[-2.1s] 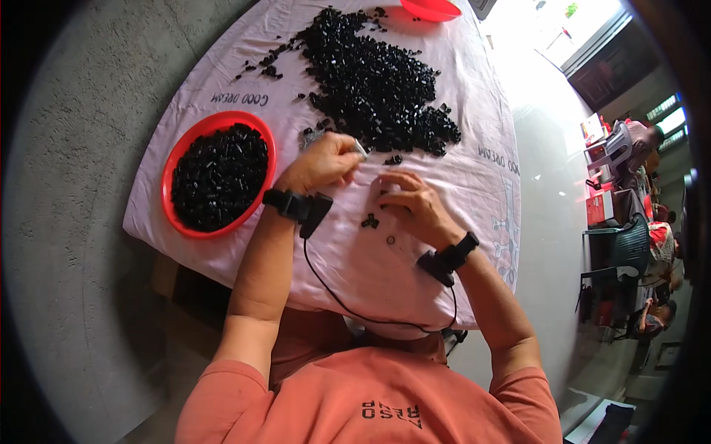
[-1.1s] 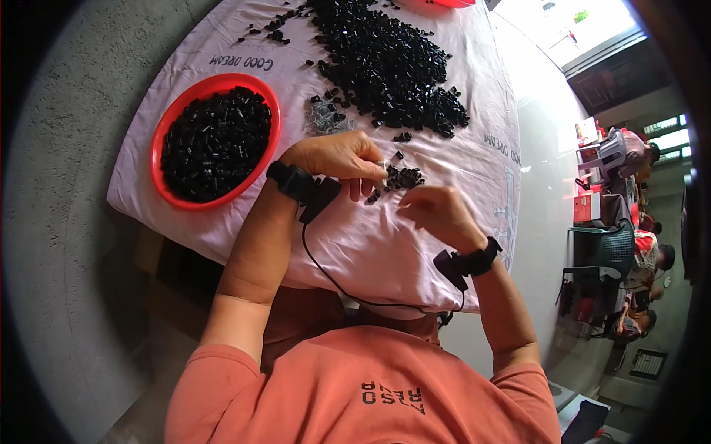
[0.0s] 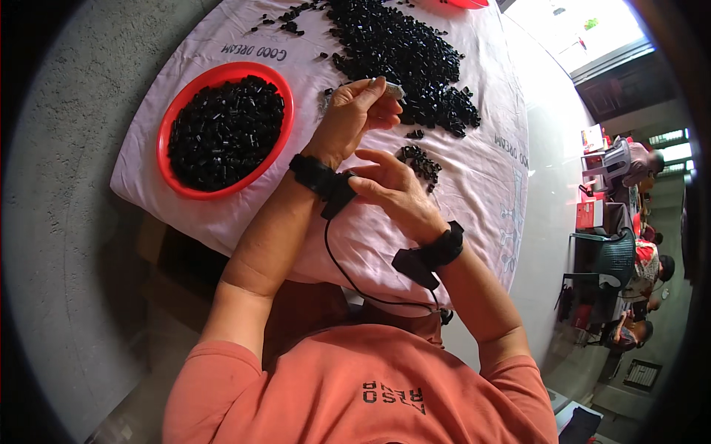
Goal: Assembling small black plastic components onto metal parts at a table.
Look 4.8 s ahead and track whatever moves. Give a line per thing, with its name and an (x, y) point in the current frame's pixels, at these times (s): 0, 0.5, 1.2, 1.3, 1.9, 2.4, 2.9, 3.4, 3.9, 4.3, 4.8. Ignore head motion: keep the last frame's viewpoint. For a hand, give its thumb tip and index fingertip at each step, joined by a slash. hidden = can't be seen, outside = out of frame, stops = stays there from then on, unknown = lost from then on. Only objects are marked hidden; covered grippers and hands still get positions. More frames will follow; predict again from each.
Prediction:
left hand: (381, 80)/(397, 94) (398, 87)/(403, 101) (372, 86)/(374, 95) (371, 90)/(374, 98) (346, 71)/(353, 75) (345, 83)/(346, 82) (352, 105)/(356, 97) (375, 115)/(385, 110) (385, 123)/(392, 117) (382, 134)/(392, 126) (414, 131)/(420, 121)
right hand: (353, 180)/(352, 158) (331, 170)/(328, 156) (407, 175)/(408, 170) (420, 178)/(422, 174) (400, 187)/(399, 178) (420, 154)/(421, 151) (425, 136)/(420, 128) (422, 137)/(416, 123) (423, 134)/(418, 124) (450, 126)/(447, 120) (418, 134)/(415, 126)

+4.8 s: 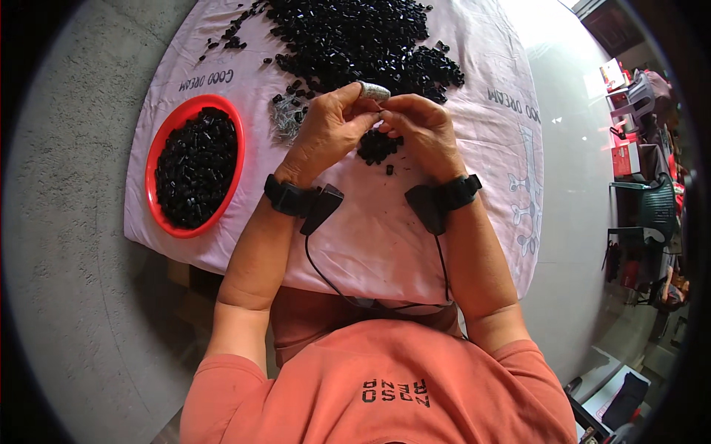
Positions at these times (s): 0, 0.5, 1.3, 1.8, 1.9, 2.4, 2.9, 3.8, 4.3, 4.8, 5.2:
small black plastic clip piece: hidden hidden (414, 91) (403, 96) (404, 97) (399, 104) (394, 105) (377, 127) (377, 128) (387, 114) (392, 107)
left hand: (376, 114)/(381, 100) (359, 110)/(366, 105) (375, 128)/(388, 114) (339, 98)/(342, 85) (332, 93)/(332, 79) (310, 105)/(318, 95) (315, 104)/(323, 92) (350, 116)/(359, 106) (310, 100)/(315, 87) (321, 109)/(329, 94) (315, 99)/(326, 87)
right hand: (385, 114)/(381, 105) (422, 91)/(415, 85) (418, 92)/(412, 87) (408, 99)/(402, 93) (404, 102)/(398, 97) (402, 104)/(393, 99) (399, 104)/(389, 98) (382, 132)/(381, 123) (384, 134)/(380, 126) (388, 122)/(384, 115) (390, 113)/(386, 107)

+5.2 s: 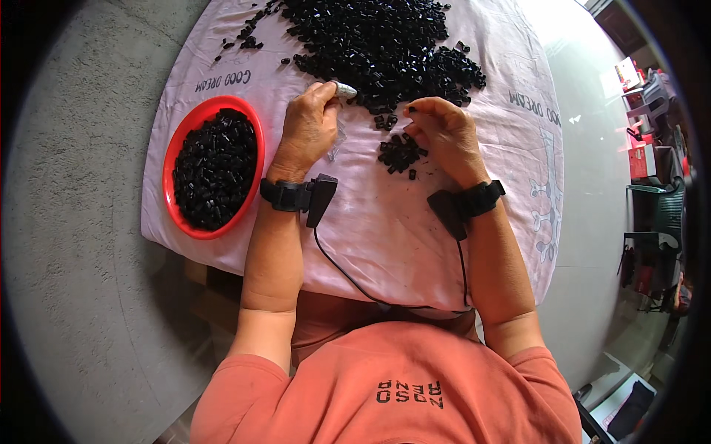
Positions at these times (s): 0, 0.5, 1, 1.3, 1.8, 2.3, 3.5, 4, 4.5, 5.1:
small black plastic clip piece: (412, 109) (409, 110) (395, 118) (392, 119) (389, 120) (389, 120) (409, 111) (406, 113) (399, 118) (394, 121)
small metal spring: hidden hidden (372, 111) (389, 116) (387, 117) (387, 114) (388, 107) (392, 110) (394, 115) (393, 120)
left hand: (335, 101)/(345, 88) (335, 98)/(343, 87) (365, 112)/(374, 100) (386, 120)/(394, 109) (384, 126)/(391, 113) (381, 123)/(390, 113) (382, 108)/(386, 100) (385, 111)/(388, 90) (388, 115)/(392, 91) (386, 118)/(393, 96)
right hand: (411, 116)/(406, 109) (410, 114)/(404, 109) (399, 122)/(395, 115) (396, 127)/(394, 120) (394, 131)/(396, 126) (394, 131)/(395, 127) (411, 111)/(401, 105) (412, 114)/(401, 108) (405, 120)/(395, 115) (399, 125)/(394, 122)

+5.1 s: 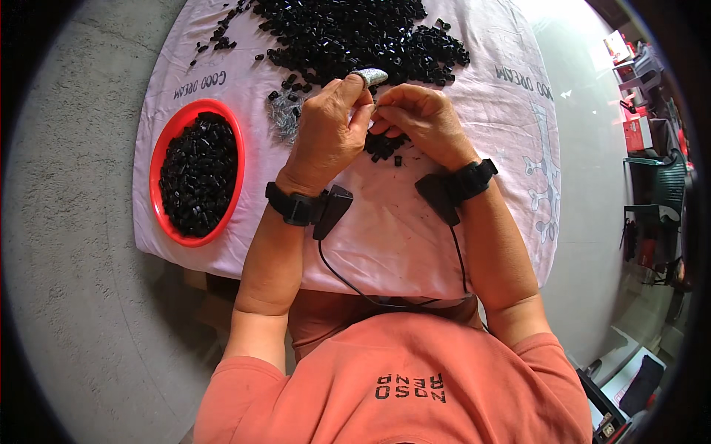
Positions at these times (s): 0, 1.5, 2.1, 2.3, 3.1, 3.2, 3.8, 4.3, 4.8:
small black plastic clip piece: (375, 107) (381, 93) (372, 103) (374, 101) (393, 85) (392, 83) (385, 89) (380, 94) (378, 96)
small metal spring: (373, 105) (376, 92) (370, 102) hidden hidden hidden (381, 88) hidden hidden
left hand: (366, 104)/(371, 80) (348, 94)/(359, 88) (357, 86)/(365, 78) (358, 89)/(366, 80) (367, 108)/(378, 95) (367, 109)/(378, 94) (358, 104)/(364, 90) (358, 94)/(365, 82) (361, 94)/(365, 78)
right hand: (380, 110)/(376, 107) (388, 98)/(383, 96) (378, 108)/(374, 106) (380, 106)/(375, 104) (398, 87)/(391, 89) (398, 87)/(391, 88) (390, 91)/(386, 93) (385, 96)/(380, 98) (383, 98)/(379, 100)

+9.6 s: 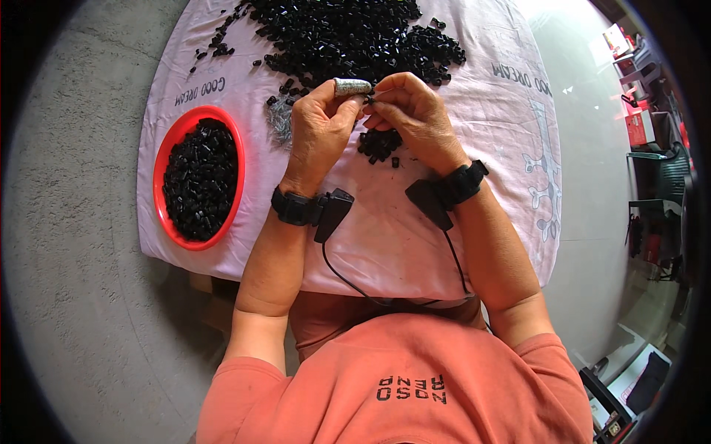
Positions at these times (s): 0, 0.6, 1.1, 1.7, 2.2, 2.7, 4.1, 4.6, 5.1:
left hand: (359, 98)/(366, 90) (362, 98)/(368, 90) (370, 110)/(368, 89) (369, 111)/(372, 87) (374, 115)/(376, 90) (371, 110)/(369, 93) (214, 131)/(209, 131) (269, 99)/(269, 90) (338, 109)/(337, 102)
right hand: (375, 104)/(376, 91) (377, 103)/(378, 89) (380, 98)/(377, 81) (379, 100)/(373, 75) (378, 100)/(372, 77) (374, 102)/(365, 77) (370, 137)/(367, 124) (378, 135)/(373, 125) (383, 118)/(381, 108)

